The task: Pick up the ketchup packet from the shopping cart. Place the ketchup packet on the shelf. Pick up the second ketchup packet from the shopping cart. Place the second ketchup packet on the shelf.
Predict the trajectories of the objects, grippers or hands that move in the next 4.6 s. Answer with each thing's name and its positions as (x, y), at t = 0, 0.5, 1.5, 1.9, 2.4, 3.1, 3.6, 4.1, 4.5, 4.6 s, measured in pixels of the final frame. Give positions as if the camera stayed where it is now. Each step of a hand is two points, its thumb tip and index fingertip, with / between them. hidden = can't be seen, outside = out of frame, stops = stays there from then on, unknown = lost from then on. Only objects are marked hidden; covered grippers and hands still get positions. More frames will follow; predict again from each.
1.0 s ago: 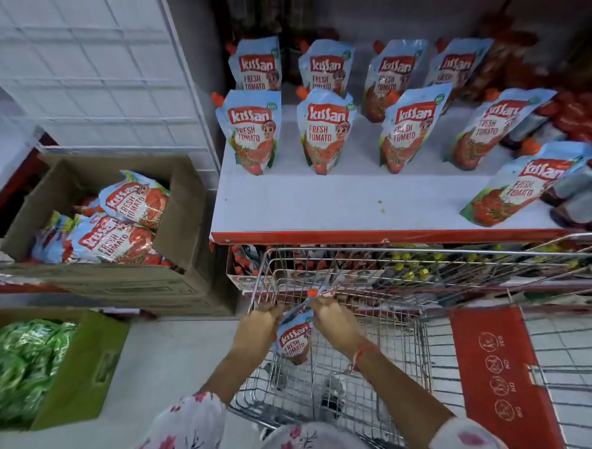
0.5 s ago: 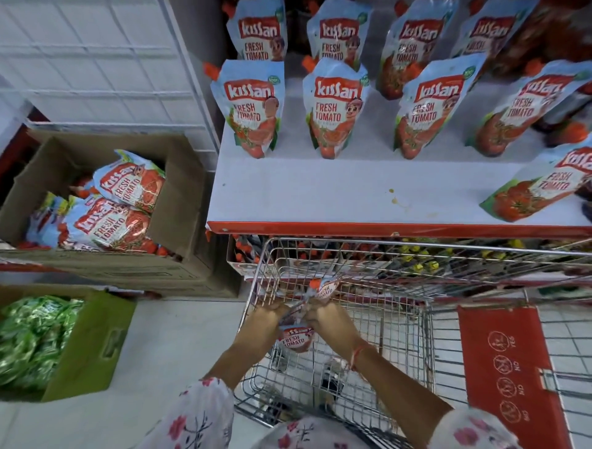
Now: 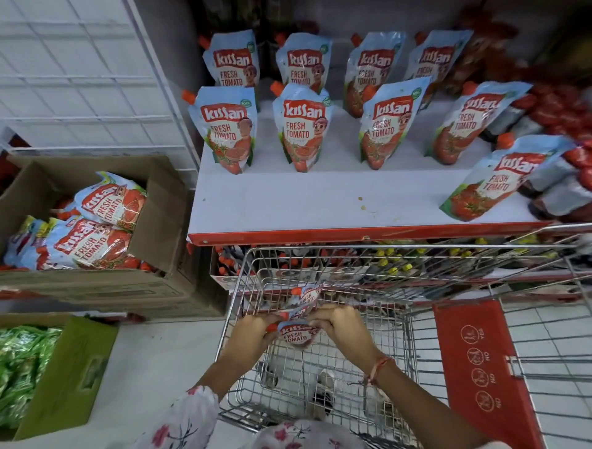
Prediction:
blue Kissan ketchup pouch: (297, 331) (330, 309) (420, 184) (418, 180) stops
blue Kissan ketchup pouch: (306, 297) (306, 297) (306, 297) (306, 297) (307, 297) (309, 296) (309, 269) (314, 173) (309, 181) (309, 182)
left hand: (281, 333)/(286, 315) (313, 299)/(316, 281) (415, 167)/(409, 150) (410, 165)/(406, 147) (364, 246)/(360, 227) (299, 296)/(294, 292) (290, 249)/(290, 232) (291, 132)/(288, 114) (288, 156)/(290, 144) (286, 156)/(288, 142)
right hand: (315, 317)/(307, 316) (354, 293)/(349, 287) (456, 146)/(455, 142) (446, 153)/(455, 130) (412, 217)/(421, 199) (334, 291)/(323, 282) (340, 245)/(331, 238) (358, 122)/(351, 110) (341, 142)/(335, 137) (340, 143)/(334, 138)

